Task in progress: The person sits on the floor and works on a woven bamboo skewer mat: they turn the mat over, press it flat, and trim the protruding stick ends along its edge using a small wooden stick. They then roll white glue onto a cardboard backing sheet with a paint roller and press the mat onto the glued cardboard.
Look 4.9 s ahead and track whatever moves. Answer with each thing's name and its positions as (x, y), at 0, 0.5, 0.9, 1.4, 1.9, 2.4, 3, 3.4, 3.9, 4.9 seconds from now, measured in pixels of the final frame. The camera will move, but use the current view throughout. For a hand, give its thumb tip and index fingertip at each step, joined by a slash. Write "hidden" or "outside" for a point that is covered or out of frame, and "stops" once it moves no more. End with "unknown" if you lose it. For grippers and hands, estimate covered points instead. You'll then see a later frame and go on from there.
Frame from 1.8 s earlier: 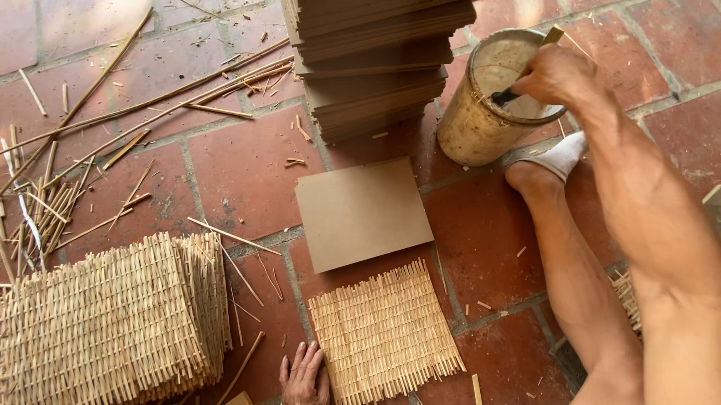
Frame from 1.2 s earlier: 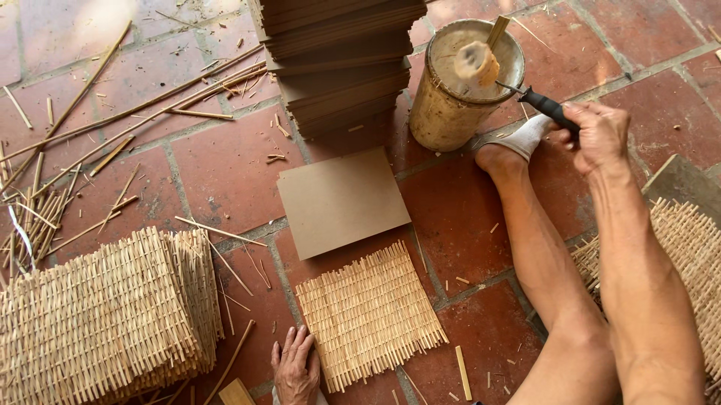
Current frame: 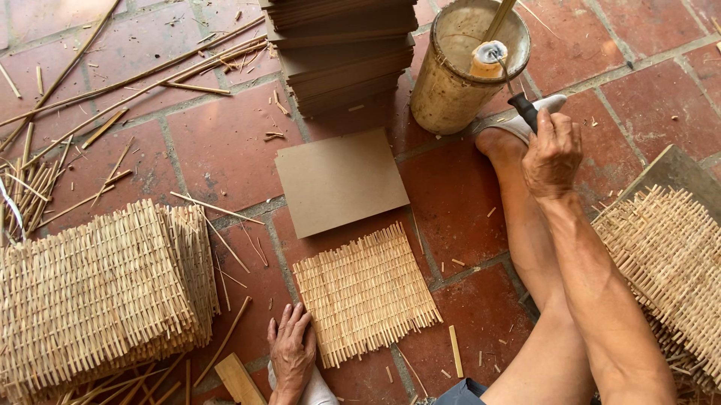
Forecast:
paint roller with black handle: (517, 99) (552, 60) (557, 62) (432, 159) (364, 165) (367, 154) (429, 175) (338, 183) (314, 194) (448, 175)
right hand: (532, 132)/(545, 112) (577, 103)/(583, 87) (565, 111)/(572, 91) (467, 175)/(463, 160) (401, 165)/(399, 154) (390, 161)/(384, 143) (443, 181)/(441, 166) (347, 198)/(353, 200) (321, 210)/(327, 221) (459, 180)/(459, 165)

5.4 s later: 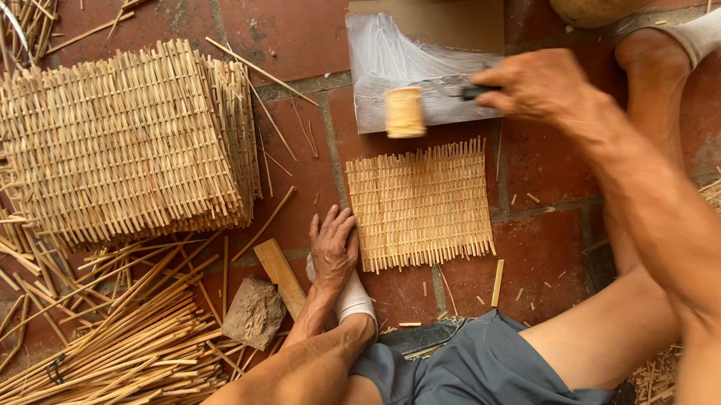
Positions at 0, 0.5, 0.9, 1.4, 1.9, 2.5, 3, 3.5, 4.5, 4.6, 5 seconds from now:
paint roller with black handle: (462, 92) (549, 69) (428, 21) outside (538, 5) (544, 37) (516, 130) (401, 156) (441, 104) (402, 102) (549, 61)
right hand: (486, 102)/(479, 85) (564, 80)/(571, 65) (449, 29)/(450, 7) outside unknown

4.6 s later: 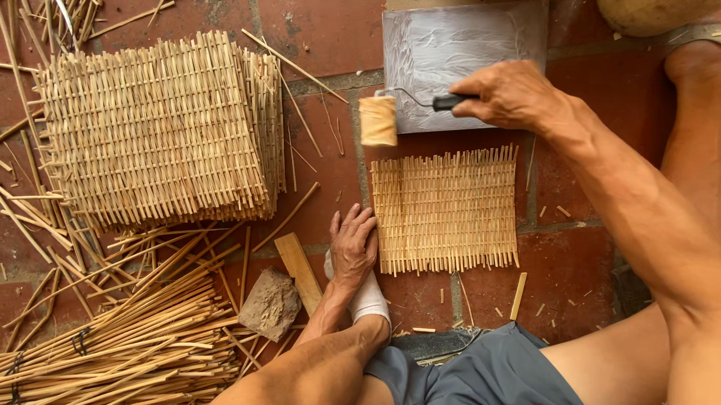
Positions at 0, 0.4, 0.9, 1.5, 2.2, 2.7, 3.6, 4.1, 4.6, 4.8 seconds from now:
paint roller with black handle: (433, 105) (594, 69) (446, 33) (437, 1) outside outside outside outside hidden hidden
brown cardboard backing sheet: (465, 69) (465, 69) (465, 69) (465, 69) (465, 69) (465, 69) (465, 69) (462, 70) (480, 59) (487, 81)
left hand: (376, 230)/(374, 219) (378, 230)/(376, 218) (377, 230)/(376, 219) (378, 229)/(377, 218) (380, 235)/(375, 216) (386, 237)/(377, 211) (370, 172)/(368, 156) (395, 49)/(398, 87) (400, 3)/(398, 50) (392, 37)/(391, 56)
right hand: (466, 111)/(461, 99) (602, 83)/(613, 64) (474, 44)/(479, 30) (460, 12)/(467, 0) outside outside (571, 114)/(576, 101) (554, 64)/(553, 47) (590, 53)/(586, 24) (633, 77)/(620, 45)

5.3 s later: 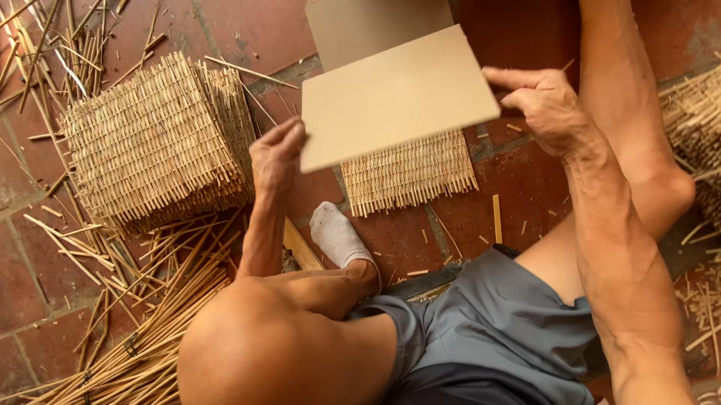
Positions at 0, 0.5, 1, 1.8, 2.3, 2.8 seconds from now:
brown cardboard backing sheet: (394, 99) (397, 155) (401, 148) stops
left hand: (299, 130)/(297, 122) (335, 186)/(328, 171) (344, 176)/(340, 162) (340, 173)/(340, 152) (336, 157)/(341, 149) (338, 155)/(341, 153)
right hand: (510, 96)/(486, 74) (472, 169)/(463, 147) (471, 161)/(466, 140) (474, 153)/(467, 136) (474, 153)/(465, 136) (464, 141)/(469, 137)

